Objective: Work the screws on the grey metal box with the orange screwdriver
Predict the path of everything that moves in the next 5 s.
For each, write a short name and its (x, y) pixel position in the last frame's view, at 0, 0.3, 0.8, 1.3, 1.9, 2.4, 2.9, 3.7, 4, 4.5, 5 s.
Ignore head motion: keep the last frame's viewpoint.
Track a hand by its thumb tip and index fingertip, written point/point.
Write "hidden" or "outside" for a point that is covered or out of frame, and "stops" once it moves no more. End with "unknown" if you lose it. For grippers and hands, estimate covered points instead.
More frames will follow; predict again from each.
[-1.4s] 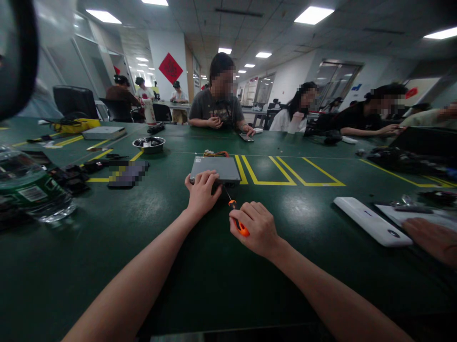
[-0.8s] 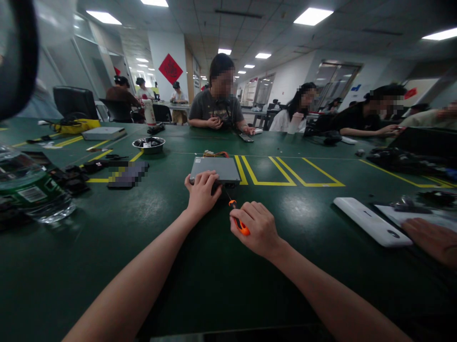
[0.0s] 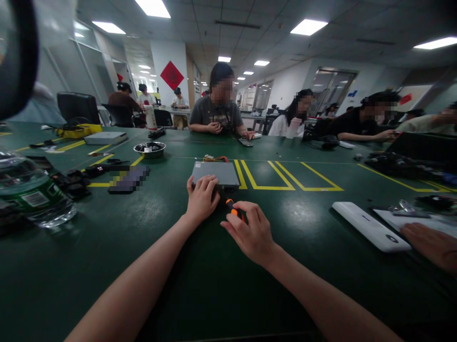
right hand: (228, 222)/(226, 218) (231, 224)/(224, 219) (230, 223)/(229, 221) (232, 220)/(229, 219) (236, 220)/(230, 212) (232, 221)/(228, 219) (230, 221)/(230, 217) (232, 220)/(232, 218) (236, 219)/(232, 214) (233, 220)/(230, 219) (235, 219)/(234, 212)

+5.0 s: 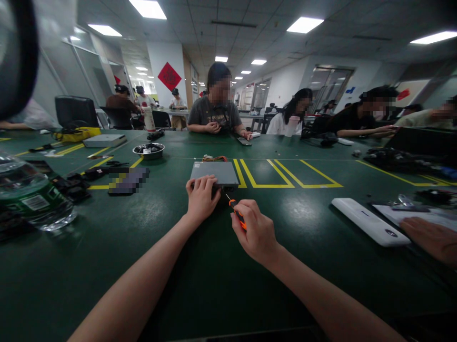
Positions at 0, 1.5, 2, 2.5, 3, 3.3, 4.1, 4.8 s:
orange and black screwdriver: (234, 207) (235, 208) (236, 210) (241, 210) (251, 207) (251, 206) (251, 207) (246, 209)
right hand: (235, 218)/(234, 211) (233, 218)/(233, 210) (233, 217)/(234, 209) (242, 218)/(240, 215) (252, 212)/(251, 210) (252, 212)/(251, 210) (252, 213)/(250, 212) (248, 217)/(245, 217)

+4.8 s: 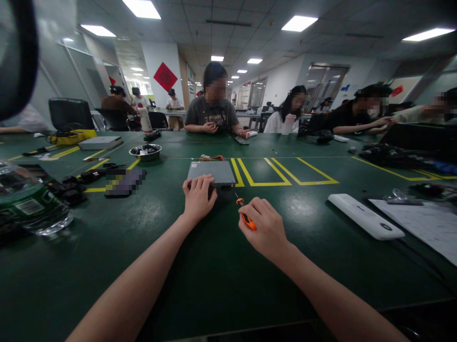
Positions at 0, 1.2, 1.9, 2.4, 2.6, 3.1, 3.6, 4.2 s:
right hand: (245, 215)/(241, 215) (243, 214)/(238, 208) (245, 211)/(243, 205) (246, 210)/(245, 202) (242, 211)/(246, 205) (246, 210)/(245, 204) (245, 211)/(247, 207) (246, 215)/(248, 209)

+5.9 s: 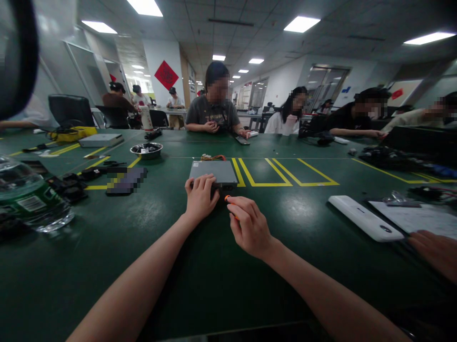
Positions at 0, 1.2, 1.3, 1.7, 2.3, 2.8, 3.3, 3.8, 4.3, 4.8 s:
left hand: (217, 190)/(218, 181) (216, 190)/(218, 181) (216, 189)/(218, 180) (206, 184)/(211, 185) (207, 182)/(210, 182) (215, 190)/(214, 177) stops
right hand: (233, 217)/(226, 209) (236, 214)/(230, 207) (235, 215)/(231, 205) (231, 217)/(229, 209) (229, 214)/(232, 207) (223, 214)/(229, 202) (229, 215)/(233, 206) (234, 216)/(231, 213) (230, 216)/(229, 209) (236, 216)/(231, 211)

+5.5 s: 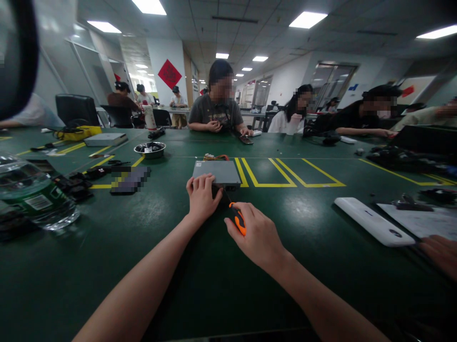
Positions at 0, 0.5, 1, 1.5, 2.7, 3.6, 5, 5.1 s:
orange and black screwdriver: (234, 209) (234, 209) (250, 209) stops
right hand: (232, 219)/(233, 209) (238, 222)/(231, 216) (251, 216)/(249, 214) (251, 215)/(248, 213) (247, 211)/(250, 204) (247, 218)/(246, 213) (242, 218)/(245, 207) (246, 213)/(249, 204)

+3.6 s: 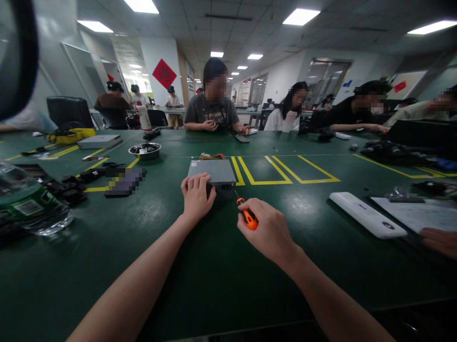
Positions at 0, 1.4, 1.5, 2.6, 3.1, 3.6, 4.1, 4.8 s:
right hand: (242, 216)/(241, 212) (237, 216)/(240, 205) (240, 211)/(244, 202) (242, 220)/(240, 216) (246, 220)/(239, 215) (246, 218)/(241, 212) (245, 216)/(242, 209) (243, 221)/(238, 215)

